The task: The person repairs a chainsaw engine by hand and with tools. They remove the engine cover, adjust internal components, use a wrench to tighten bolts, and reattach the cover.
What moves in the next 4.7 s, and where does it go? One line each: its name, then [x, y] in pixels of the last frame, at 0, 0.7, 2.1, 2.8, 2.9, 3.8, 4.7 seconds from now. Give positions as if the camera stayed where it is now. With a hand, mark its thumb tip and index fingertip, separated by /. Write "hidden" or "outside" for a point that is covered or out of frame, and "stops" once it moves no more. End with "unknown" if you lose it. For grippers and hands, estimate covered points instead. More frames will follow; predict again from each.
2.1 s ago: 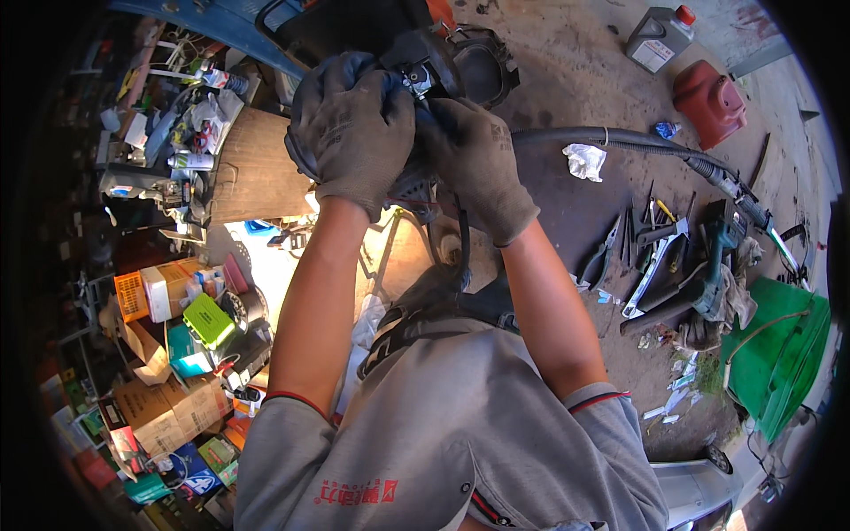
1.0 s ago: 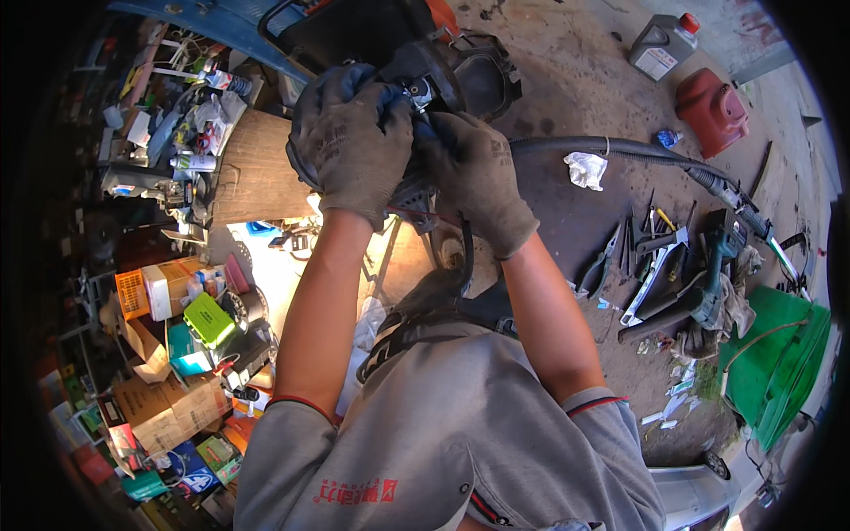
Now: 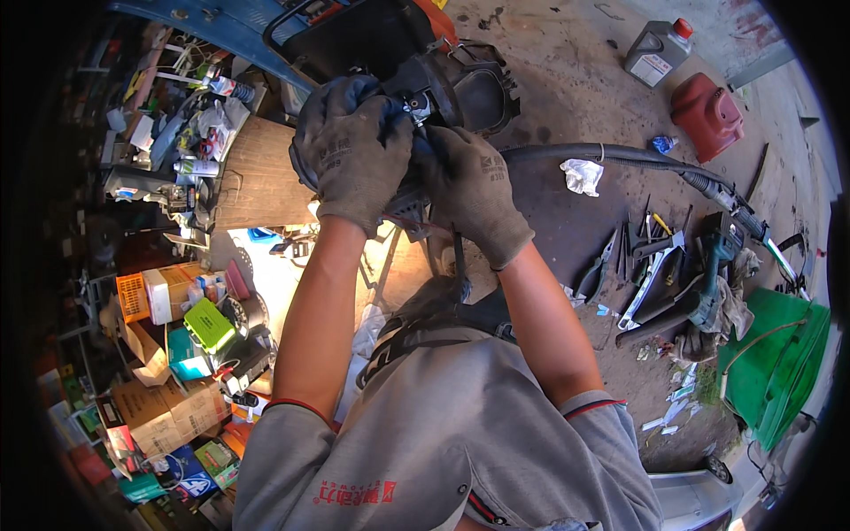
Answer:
thin black ribbed throttle cable: [461, 271] [447, 272] [440, 269] [439, 266] stops
right hand: [422, 153]/[429, 133] [413, 171]/[423, 149] [417, 160]/[430, 149] [434, 151]/[436, 122] [436, 151]/[436, 123] [434, 141]/[429, 124] [426, 156]/[428, 127]

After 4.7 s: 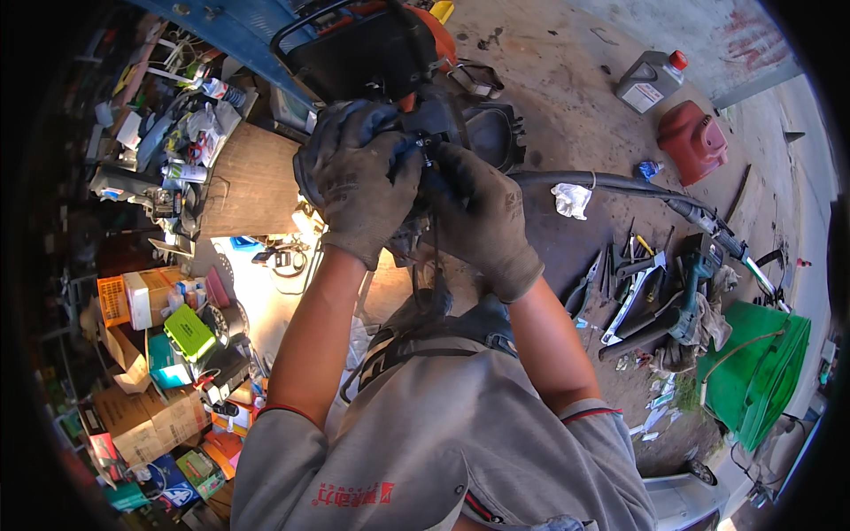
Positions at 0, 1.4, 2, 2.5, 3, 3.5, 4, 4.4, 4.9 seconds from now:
left hand: [411, 154]/[398, 137] [402, 142]/[386, 125] [404, 162]/[399, 138] [412, 152]/[409, 133] stops
right hand: [432, 182]/[436, 153] [420, 182]/[431, 151] [419, 188]/[430, 159] [426, 182]/[435, 151] [425, 182]/[438, 146] [428, 206]/[438, 184] [436, 213]/[433, 205] [435, 199]/[433, 183] [432, 190]/[435, 171]

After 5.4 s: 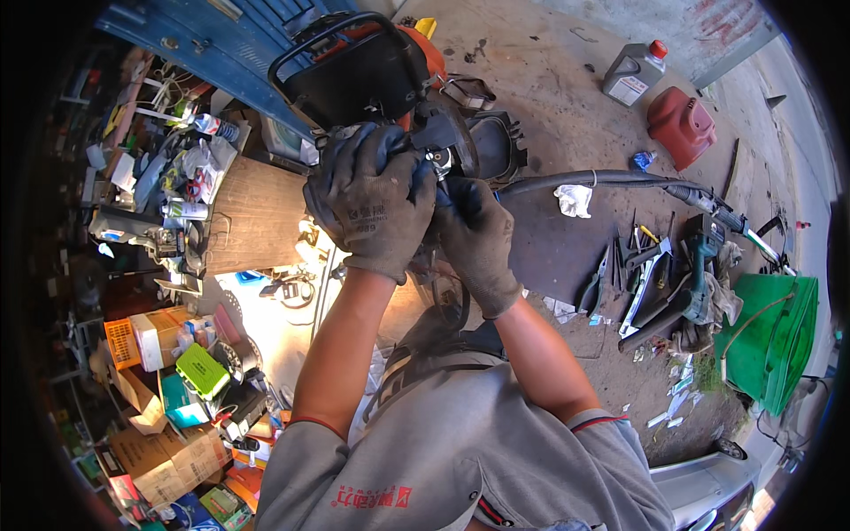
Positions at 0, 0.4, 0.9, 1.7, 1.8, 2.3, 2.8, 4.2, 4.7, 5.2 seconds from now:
small black engine on a frame: [390, 151] [391, 151] [390, 151] [403, 163] [391, 167] [387, 157] [368, 159] [378, 160] stops
dark-handled needle-nose pliers: [598, 280] [598, 280] [598, 280] [598, 280] [593, 269] [615, 263] [506, 207] [497, 202] [482, 207] [526, 215]
thin black ribbed throttle cable: [465, 307] [465, 307] [463, 308] [441, 325] stops
left hand: [424, 170]/[410, 154] [423, 172]/[410, 154] [421, 171]/[410, 155] [412, 215]/[389, 196] [413, 211]/[392, 195] [449, 189]/[420, 178] [459, 192]/[439, 186] [458, 198]/[445, 189] [464, 203]/[449, 201] [456, 199]/[444, 192]
right hand: [436, 197]/[445, 189] [437, 201]/[444, 194] [432, 201]/[443, 188] [577, 282]/[586, 277] [574, 298]/[595, 292] [605, 296]/[603, 293] [548, 263]/[541, 243] [546, 263]/[553, 263] [524, 272]/[528, 254] [558, 272]/[556, 261]

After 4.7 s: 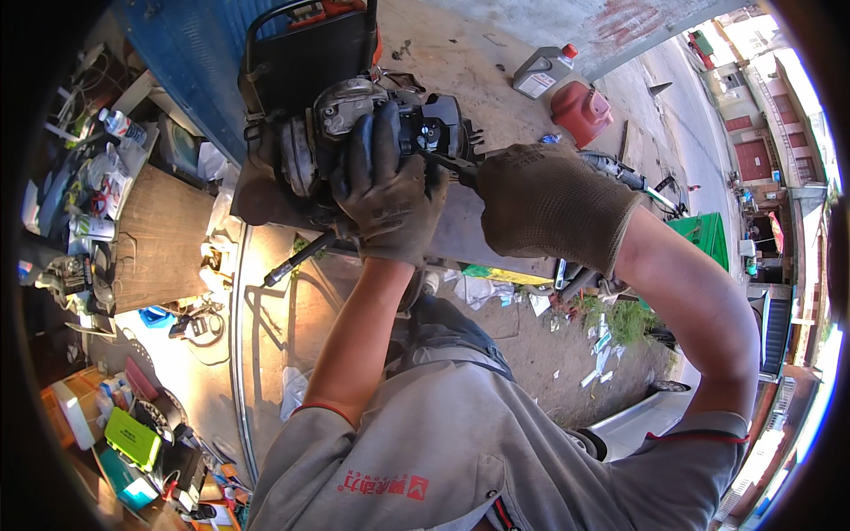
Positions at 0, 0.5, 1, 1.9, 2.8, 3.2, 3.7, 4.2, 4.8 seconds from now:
dark-handled needle-nose pliers: [462, 166] [493, 173] [470, 167] [476, 166] [472, 166] [469, 162] [487, 165] [464, 160] [492, 166]
right hand: [516, 212]/[509, 200] [537, 211]/[526, 208] [521, 211]/[517, 201] [527, 209]/[519, 201] [521, 210]/[510, 200] [522, 198]/[502, 195] [533, 197]/[516, 191] stops

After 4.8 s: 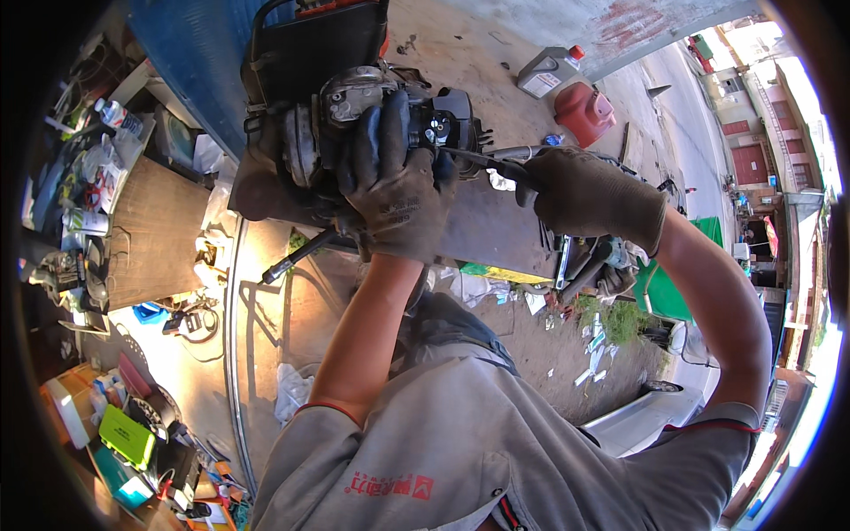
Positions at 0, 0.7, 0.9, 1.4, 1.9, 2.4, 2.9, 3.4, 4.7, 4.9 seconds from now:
small black engine on a frame: [355, 119] [351, 120] [346, 122] [342, 128] [354, 138] stops
black plastic air filter cover: [475, 135] [475, 135] [475, 135] [475, 135] [475, 153] [496, 111] [462, 113] [446, 124] stops
dark-handled needle-nose pliers: [502, 166] [486, 160] [488, 166] [517, 212] [516, 223] stops
long black flexible drive shaft: [514, 153] [514, 153] [514, 153] [514, 153] [514, 153] [514, 153] [514, 153] [514, 153] [494, 142] [490, 153]
left hand: [443, 161]/[426, 157] [443, 163]/[428, 155] [437, 168]/[422, 162] [423, 171]/[403, 165] [398, 133]/[387, 106] [395, 175]/[390, 103] [389, 166]/[397, 74] [325, 149]/[310, 91] [271, 263]/[276, 259] [269, 292]/[273, 282]
right hand: [544, 195]/[529, 195] [546, 188]/[549, 187] [530, 194]/[526, 193] [532, 238]/[516, 235] [479, 168]/[461, 157] [450, 150]/[450, 100] [424, 158]/[429, 97] [501, 238]/[495, 216] [405, 338]/[399, 318] [400, 343]/[393, 326]

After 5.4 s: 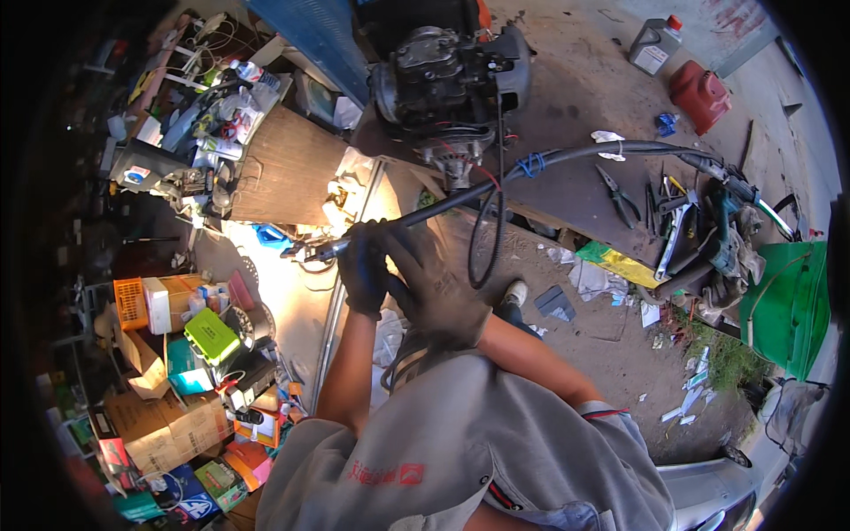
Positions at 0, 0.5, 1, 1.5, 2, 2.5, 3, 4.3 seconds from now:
small black engine on a frame: [436, 80] [436, 80] [436, 80] [436, 80] [436, 80] [436, 80] [445, 80] [454, 83]
long black flexible drive shaft: [600, 147] [607, 169] [602, 171] [589, 168] [579, 175] [596, 214] [607, 257] [632, 355]
thin black ribbed throttle cable: [478, 285] [463, 291] [464, 290] [463, 273] [464, 280] [475, 320] [453, 325] [466, 335]
left hand: [360, 240]/[367, 227] [352, 260]/[358, 239] [284, 233]/[291, 224] [302, 215]/[303, 217] [299, 203]/[303, 220] [416, 133]/[449, 73] [440, 116]/[484, 70] [452, 108]/[495, 70]
right hand: [388, 284]/[382, 236] [339, 252]/[334, 212] [323, 240]/[335, 225] [323, 230]/[333, 210] [331, 231]/[343, 220] [324, 250]/[335, 233] [335, 254]/[351, 244] [414, 295]/[431, 290]

